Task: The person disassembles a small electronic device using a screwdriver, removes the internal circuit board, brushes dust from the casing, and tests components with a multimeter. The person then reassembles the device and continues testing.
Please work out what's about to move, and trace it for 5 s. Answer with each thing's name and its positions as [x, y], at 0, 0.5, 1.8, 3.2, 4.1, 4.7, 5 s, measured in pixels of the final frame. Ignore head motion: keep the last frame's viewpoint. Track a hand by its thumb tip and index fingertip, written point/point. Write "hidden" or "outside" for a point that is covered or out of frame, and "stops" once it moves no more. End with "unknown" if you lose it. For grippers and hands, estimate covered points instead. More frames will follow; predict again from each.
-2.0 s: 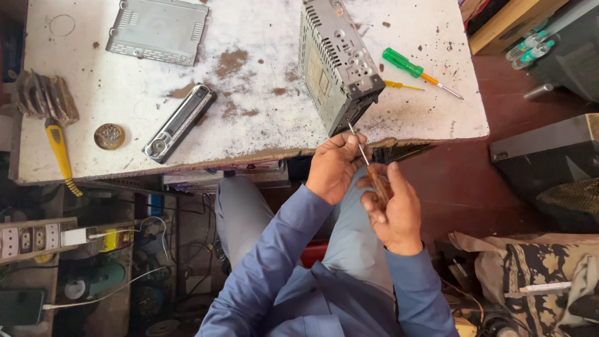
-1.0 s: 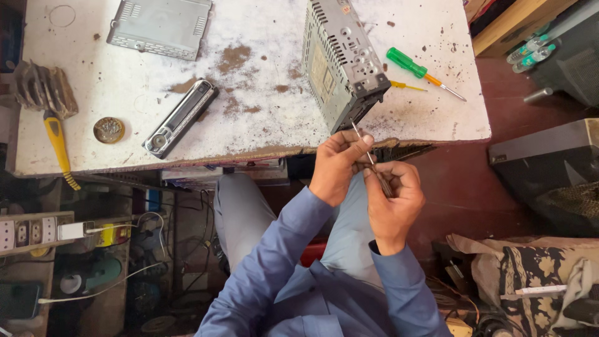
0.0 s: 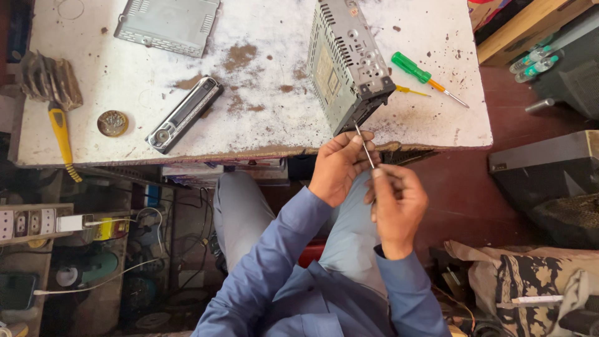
brown-handled screwdriver: [375, 170] [374, 171] [384, 192] [385, 168] [379, 167] [376, 165] [378, 147]
metal car stereo chassis: [349, 64] [349, 64] [349, 64] [333, 65] stops
left hand: [357, 139]/[367, 139] [360, 140]/[370, 131] [140, 104]/[142, 103] [358, 118]/[372, 67] [354, 119]/[367, 71] [349, 116]/[366, 74] [348, 114]/[365, 70]
right hand: [378, 173]/[380, 168] [385, 171]/[375, 175] [393, 201]/[385, 187] [386, 170]/[385, 151] [381, 171]/[380, 151] [379, 156]/[371, 154] [370, 158]/[377, 151]

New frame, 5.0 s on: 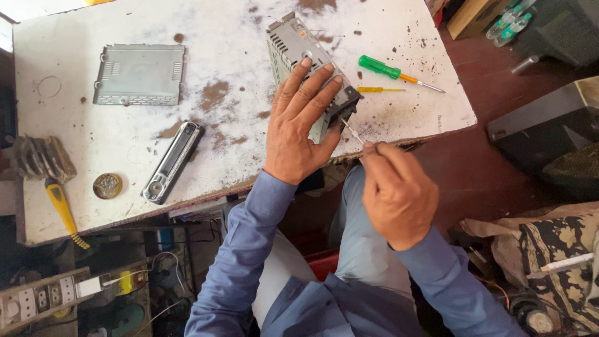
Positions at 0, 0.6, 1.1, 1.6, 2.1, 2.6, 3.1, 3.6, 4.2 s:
brown-handled screwdriver: [370, 150] [383, 165] [381, 169] [387, 174] [387, 173] [391, 172] [391, 171] stops
left hand: [334, 122]/[339, 78] [355, 154]/[354, 146] [353, 133]/[361, 133] [355, 130]/[361, 133] [360, 131]/[362, 135] [359, 133]/[366, 134] [357, 135]/[371, 129] [356, 133]/[369, 123] [358, 130]/[369, 120]
right hand: [364, 161]/[369, 153] [379, 168]/[388, 159] [404, 165]/[383, 160] [385, 180]/[399, 163] [384, 180]/[398, 167] [388, 180]/[399, 171] [392, 176]/[400, 166] [396, 170]/[392, 166] [398, 167]/[394, 164]

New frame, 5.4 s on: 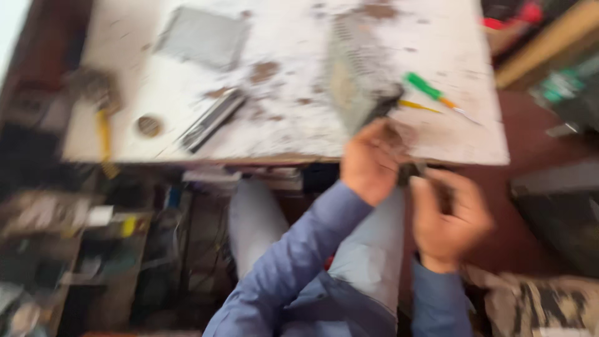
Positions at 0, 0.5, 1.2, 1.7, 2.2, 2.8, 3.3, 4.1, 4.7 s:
brown-handled screwdriver: [426, 176] [432, 155] [439, 131] [402, 91] [408, 86] stops
metal car stereo chassis: [361, 73] [361, 73] [361, 73] [349, 83] [312, 114] [319, 119] [320, 118] [317, 120] [313, 114]
left hand: [379, 122]/[391, 128] [168, 117]/[171, 118] [286, 112]/[267, 87] [368, 97]/[356, 56] [282, 129]/[258, 99] [289, 136]/[273, 121] [290, 139]/[284, 128] [287, 147]/[293, 125] [271, 131]/[274, 109]
right hand: [420, 179]/[431, 177] [456, 191]/[457, 192] [429, 128]/[434, 118] [400, 96]/[400, 83] [349, 116]/[353, 105] [349, 126]/[358, 120] [346, 134]/[352, 129] [346, 129]/[348, 127] [348, 124]/[355, 126]

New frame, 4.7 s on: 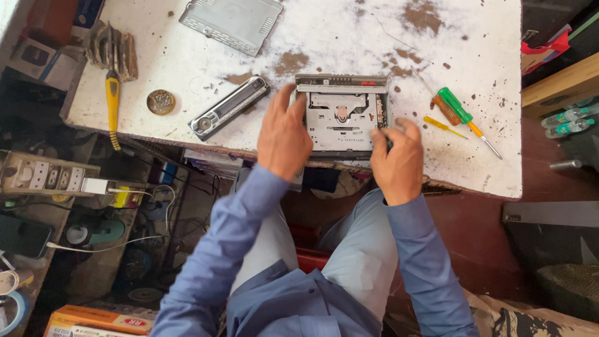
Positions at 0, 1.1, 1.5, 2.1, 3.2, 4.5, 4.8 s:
CD drive mechanism: [342, 120] [348, 108] [348, 104] [390, 93] [304, 86] [313, 92] [311, 90]
left hand: [296, 122]/[303, 100] [308, 70]/[308, 65] [307, 75]/[305, 61] [349, 68]/[345, 57] [314, 61]/[338, 59] [316, 71]/[337, 68] [315, 72]/[334, 77]
right hand: [378, 130]/[383, 132] [396, 86]/[390, 74] [409, 86]/[394, 58] [465, 68]/[461, 58] [359, 113]/[349, 107] [353, 135]/[337, 131] [358, 137]/[344, 131]

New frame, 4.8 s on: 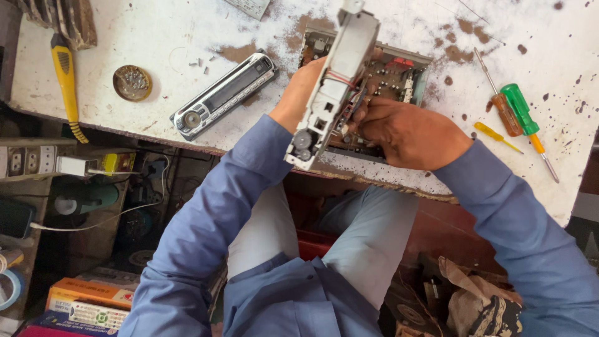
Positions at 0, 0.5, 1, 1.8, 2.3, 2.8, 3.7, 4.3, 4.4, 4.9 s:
CD drive mechanism: [335, 86] [344, 92] [308, 84] outside outside [572, 9] outside stops
left hand: [343, 57]/[368, 64] [348, 54]/[376, 62] [323, 47]/[377, 46] outside [220, 209]/[226, 240] [285, 222]/[281, 205] [402, 305]/[412, 248] [368, 247]/[377, 211] [372, 236]/[412, 232] [225, 188]/[250, 234]
right hand: [387, 150]/[369, 139] [391, 145]/[366, 139] [392, 135]/[377, 128] outside [566, 38]/outside [555, 58]/outside [365, 225]/[337, 196] [470, 276]/[402, 248] [451, 282]/[394, 270] [378, 254]/[370, 252]

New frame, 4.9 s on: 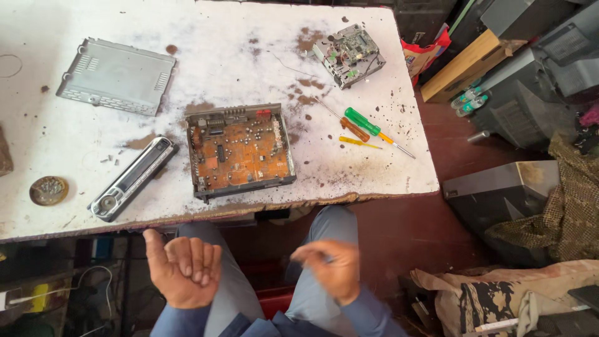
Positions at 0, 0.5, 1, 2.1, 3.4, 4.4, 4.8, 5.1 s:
CD drive mechanism: [349, 56] [349, 56] [349, 53] [365, 24] [366, 25] [357, 47] [345, 56] [337, 61]
left hand: [156, 238]/[190, 273] [220, 195]/[201, 183] [226, 190]/[189, 165] [224, 182]/[191, 162] [223, 180]/[195, 164] [229, 183]/[199, 164] [233, 178]/[192, 160] [227, 175]/[185, 159]
right hand: [303, 247]/[298, 248] [362, 123]/[367, 117] [344, 80]/[398, 37] [345, 67]/[398, 21] [346, 65]/[393, 26] [344, 79]/[386, 33] [349, 86]/[366, 51] [350, 75]/[358, 71]

